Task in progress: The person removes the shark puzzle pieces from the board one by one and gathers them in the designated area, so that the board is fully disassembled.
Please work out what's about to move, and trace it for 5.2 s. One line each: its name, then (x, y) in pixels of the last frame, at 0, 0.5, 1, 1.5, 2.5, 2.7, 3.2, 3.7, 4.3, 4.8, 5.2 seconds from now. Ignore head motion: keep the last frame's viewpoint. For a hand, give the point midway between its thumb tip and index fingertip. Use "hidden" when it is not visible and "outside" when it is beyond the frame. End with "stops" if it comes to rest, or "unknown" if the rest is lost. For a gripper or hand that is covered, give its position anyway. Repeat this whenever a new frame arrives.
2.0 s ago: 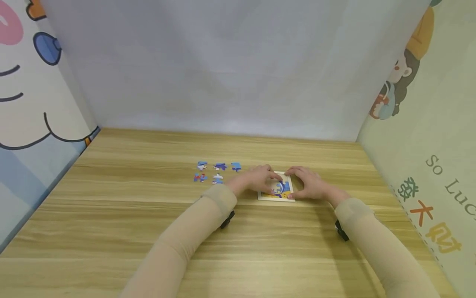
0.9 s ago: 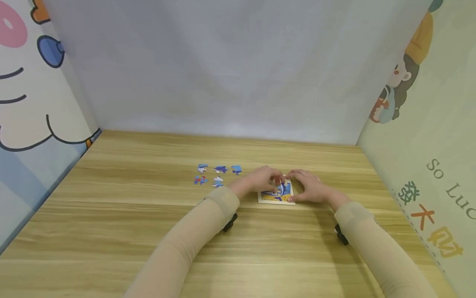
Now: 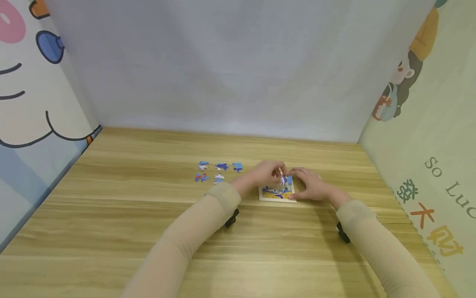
blue and white puzzle piece: (286, 181) (280, 169) (261, 162) (241, 171) (237, 180) stops
left hand: (278, 176) (271, 166) (254, 160) (237, 169) (234, 175) (240, 174) (254, 181) (262, 188) stops
right hand: (282, 182) (282, 183) (281, 183) (281, 183) (281, 184) (280, 185) (278, 187) (277, 189) stops

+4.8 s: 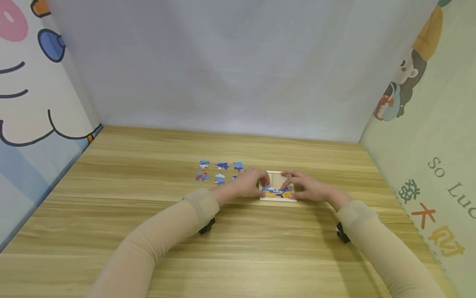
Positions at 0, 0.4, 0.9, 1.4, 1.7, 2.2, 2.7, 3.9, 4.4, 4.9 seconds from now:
blue and yellow corner puzzle piece: (267, 191) (267, 190) (265, 180) (252, 175) (241, 172) (213, 181) (199, 189) stops
left hand: (263, 188) (263, 185) (258, 175) (246, 169) (235, 168) (210, 176) (197, 182) (231, 165) (258, 175) (268, 182)

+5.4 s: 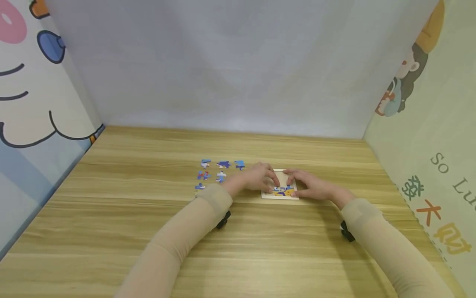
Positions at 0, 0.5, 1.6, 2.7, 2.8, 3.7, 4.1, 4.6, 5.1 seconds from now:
yellow puzzle piece with blue fin: (280, 191) (280, 192) (275, 186) (234, 177) (230, 180) (219, 192) stops
left hand: (271, 188) (271, 188) (268, 181) (228, 174) (225, 176) (215, 187) (220, 182) (238, 177) (259, 176)

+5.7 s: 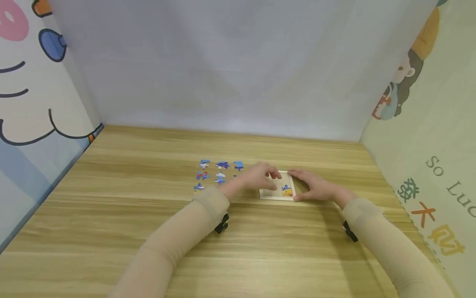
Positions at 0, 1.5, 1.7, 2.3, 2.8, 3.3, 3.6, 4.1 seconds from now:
orange and blue corner puzzle piece: (287, 191) (288, 192) (288, 192) (287, 187) (275, 182) (256, 186) (245, 189) (237, 193)
left hand: (274, 181) (280, 187) (281, 185) (279, 181) (269, 175) (250, 180) (240, 182) (233, 186)

